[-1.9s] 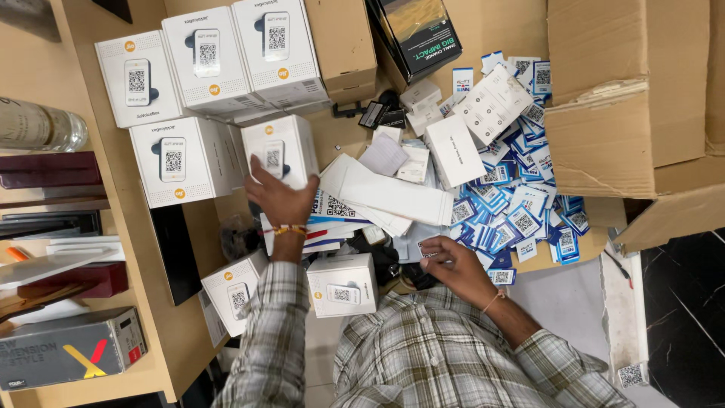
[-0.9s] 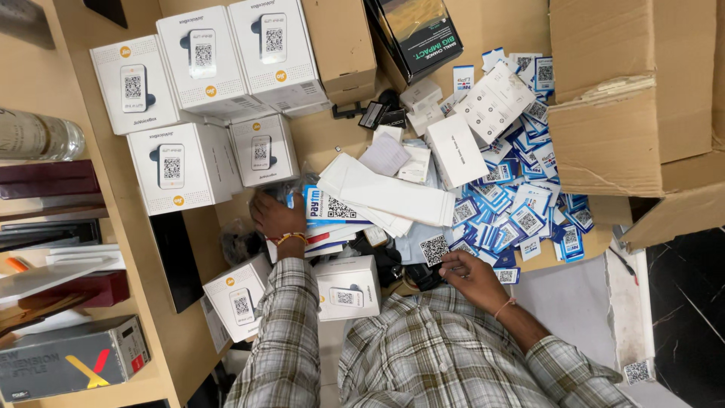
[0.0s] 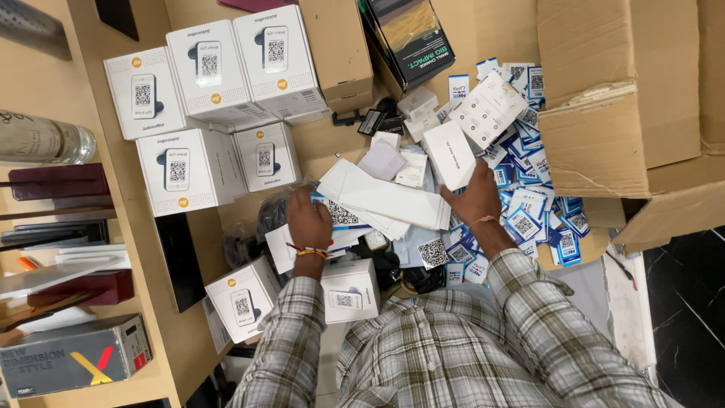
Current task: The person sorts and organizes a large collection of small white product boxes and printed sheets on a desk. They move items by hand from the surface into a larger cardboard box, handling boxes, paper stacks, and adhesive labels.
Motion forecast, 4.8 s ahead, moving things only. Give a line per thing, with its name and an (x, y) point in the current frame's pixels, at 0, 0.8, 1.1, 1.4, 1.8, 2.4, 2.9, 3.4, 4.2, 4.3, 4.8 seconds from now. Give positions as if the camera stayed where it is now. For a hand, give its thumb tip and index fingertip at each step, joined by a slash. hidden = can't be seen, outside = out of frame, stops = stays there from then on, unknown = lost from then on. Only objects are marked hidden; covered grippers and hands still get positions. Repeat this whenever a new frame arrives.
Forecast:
white QR product box: (451, 154) (305, 177) (256, 161) (255, 150) (247, 145) (247, 145) (247, 145) hidden hidden hidden hidden
white QR product box: (489, 110) (489, 110) (489, 110) (489, 110) (480, 91) (473, 119) (339, 181) (237, 148) stops
plain brown carton: (336, 45) (336, 45) (336, 45) (336, 45) (336, 45) (336, 45) (336, 45) (336, 45) (336, 45) (336, 45) (349, 33)
stack of long white sticker sheets: (383, 199) (383, 199) (383, 199) (383, 199) (383, 199) (383, 199) (383, 199) (348, 194) (395, 200) stops
pale lavender card pack: (382, 161) (382, 161) (382, 161) (382, 161) (382, 161) (382, 161) (382, 161) (382, 161) (458, 172) stops
flat black battery: (393, 124) (393, 124) (393, 124) (393, 124) (393, 124) (393, 124) (393, 124) (393, 124) (393, 124) (393, 124) (416, 123)
black battery with white label: (370, 122) (370, 122) (370, 122) (370, 122) (370, 122) (370, 122) (370, 122) (370, 122) (375, 126) (375, 127) (398, 121)
left hand: (318, 203)/(313, 188) (333, 199)/(275, 185) (298, 183)/(269, 166) (294, 176)/(295, 158) (324, 187)/(319, 172) (387, 217)/(372, 197) (363, 211)/(302, 172) (274, 166)/(217, 145) (377, 137)/(335, 116) (379, 136)/(338, 116) (412, 135)/(382, 107)
right hand: (439, 189)/(476, 157) (408, 259)/(411, 238) (416, 268)/(417, 252) (426, 254)/(429, 241) (458, 103)/(523, 93) (470, 132)/(516, 116) (373, 212)/(362, 190) (373, 185)/(375, 158) (487, 189)/(478, 147) (489, 201)/(487, 150) (467, 201)/(486, 157)

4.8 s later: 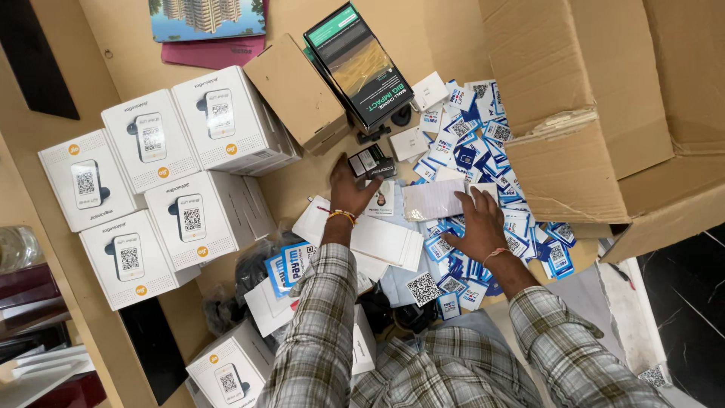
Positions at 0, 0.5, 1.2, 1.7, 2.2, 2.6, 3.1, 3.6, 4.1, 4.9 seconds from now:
white QR product box: (230, 369) (230, 369) (230, 369) (230, 369) (230, 369) (230, 369) (228, 368) (303, 209) (310, 209) (279, 192)
black and green box: (358, 68) (358, 68) (340, 76) (335, 72) (336, 96) stops
plain brown carton: (294, 91) (293, 87) (279, 86) (273, 81) (275, 98) stops
stack of long white sticker sheets: (379, 241) (379, 241) (379, 241) (379, 241) (379, 241) (330, 251) (350, 306) (350, 306) (350, 306) (364, 249)
flat black battery: (379, 169) (387, 159) (387, 159) (387, 159) (390, 158) (384, 182) stops
black battery with white label: (365, 160) (371, 141) stops
left hand: (379, 178)/(344, 152) (337, 152)/(337, 148) (278, 149)/(307, 137) (298, 135)/(345, 126) (325, 172)/(336, 165) (300, 362)/(288, 352) (259, 384)/(183, 396) (331, 239)/(270, 224) (310, 253)/(289, 218) (317, 238)/(319, 210)
right hand: (445, 239)/(459, 192) (431, 98)/(422, 90) (378, 92)/(370, 100) (386, 97)/(371, 109) (396, 150)/(394, 149) (373, 301)/(367, 243) (419, 318)/(419, 283) (452, 328)/(454, 303) (476, 343)/(481, 323) (451, 328)/(454, 311)

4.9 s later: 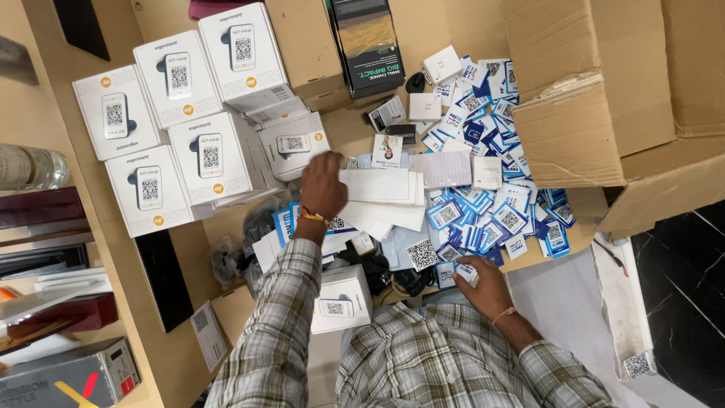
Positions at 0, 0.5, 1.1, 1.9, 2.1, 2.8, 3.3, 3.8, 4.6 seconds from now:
white QR product box: (340, 299) (340, 299) (340, 299) (340, 299) (340, 299) (338, 298) (333, 294) (332, 292) (311, 287)
small brown carton with label: (234, 314) (234, 314) (234, 314) (233, 336) (282, 317) (442, 140) (423, 9) (397, 2) (405, 5)
left hand: (335, 184)/(339, 158) (367, 237)/(355, 181) (325, 257)/(295, 244) (267, 335)/(211, 350) (308, 328)/(260, 314) (330, 301)/(315, 285) (324, 303)/(310, 292) (327, 312)/(313, 302) (355, 227)/(338, 215)
right hand: (455, 277)/(460, 262) (460, 284)/(466, 270) (454, 277)/(458, 262) (456, 275)/(459, 261) (418, 285)/(420, 262) (448, 156)/(459, 138) (416, 28)/(445, 18) (407, 54)/(409, 17) (411, 33)/(422, 32)

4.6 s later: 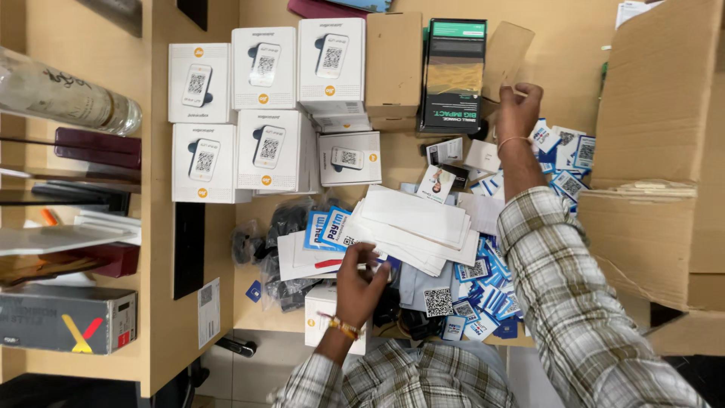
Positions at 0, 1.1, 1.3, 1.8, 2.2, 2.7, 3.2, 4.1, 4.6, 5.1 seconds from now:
white QR product box: (325, 316) (325, 316) (325, 316) (325, 316) (325, 316) (325, 316) (325, 316) (325, 316) (356, 325) (355, 345)
small brown carton with label: (506, 60) (524, 61) (524, 61) (559, 57) (536, 53) (512, 64) (464, 54) (458, 66) stops
black and green box: (453, 76) (523, 124) (519, 169) (516, 232) (504, 250) (500, 251) (516, 217) (493, 73) (498, 107) (498, 107)
small brown carton with label: hidden (443, 91) (436, 78) (442, 122) stops
left hand: (387, 266)/(374, 248) (420, 125)/(441, 140) (418, 110)/(443, 114) (553, 126)/(542, 87) (525, 88)/(504, 59) (487, 94)/(479, 65) (476, 93)/(484, 64) (404, 298)/(398, 277) (392, 331)/(357, 286) (377, 341)/(331, 299)
right hand: (502, 87)/(513, 89) (535, 165)/(529, 162) (534, 205)/(526, 200) (533, 264)/(527, 256) (527, 281)/(526, 267) (519, 282)/(516, 268) (535, 246)/(526, 235) (498, 102)/(514, 81) (499, 176)/(511, 162) (527, 351)/(526, 340)

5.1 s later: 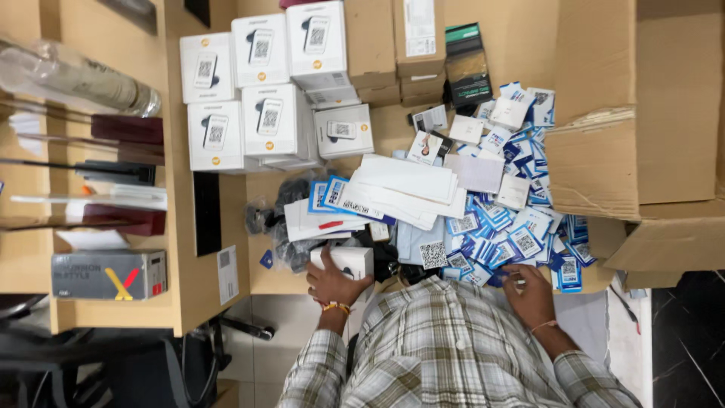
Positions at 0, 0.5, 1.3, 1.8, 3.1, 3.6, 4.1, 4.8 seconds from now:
white QR product box: (344, 270) (410, 234) (350, 132) (334, 122) (337, 133) stops
large open cardboard box: (657, 127) (657, 127) (657, 127) (657, 127) (682, 151) (483, 169) (551, 224) (545, 204)
left hand: (368, 275)/(323, 241) (386, 273)/(372, 211) (320, 140)/(325, 138) (324, 153)/(336, 149) (481, 245)/(472, 226) (480, 280)/(416, 230) (493, 278)/(477, 237) (482, 274)/(456, 227)
right hand: (505, 274)/(504, 264) (436, 242)/(410, 238) (472, 256)/(473, 248) (487, 293)/(489, 286) (632, 286)/(640, 282) (495, 336)/(496, 329) (502, 355)/(512, 331) (552, 321)/(543, 314)

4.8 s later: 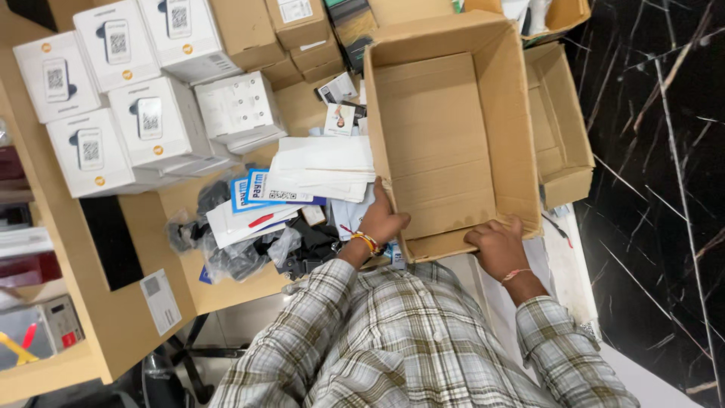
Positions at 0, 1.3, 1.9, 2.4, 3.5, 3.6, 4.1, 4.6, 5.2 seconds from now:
large open cardboard box: (450, 142) (424, 137) (434, 138) (420, 142) (412, 158) (412, 158) (412, 158) (412, 158) (447, 133)
stack of long white sticker sheets: (322, 167) (303, 165) (288, 165) (293, 207) (311, 221) (309, 224) (312, 242) (392, 134) (429, 90)
left hand: (403, 219)/(372, 182) (314, 183)/(327, 147) (266, 187)/(277, 178) (265, 212)/(255, 203) (294, 195)/(279, 160) (285, 191)/(271, 152) (264, 191)/(273, 172) (309, 157)/(329, 142) (422, 228)/(399, 223)
right hand: (478, 246)/(468, 242) (445, 257)/(437, 241) (450, 254)/(439, 245) (410, 245)/(411, 226) (337, 276)/(342, 208) (338, 284)/(336, 218) (340, 262)/(325, 236) (411, 153)/(401, 141) (425, 99)/(426, 93)

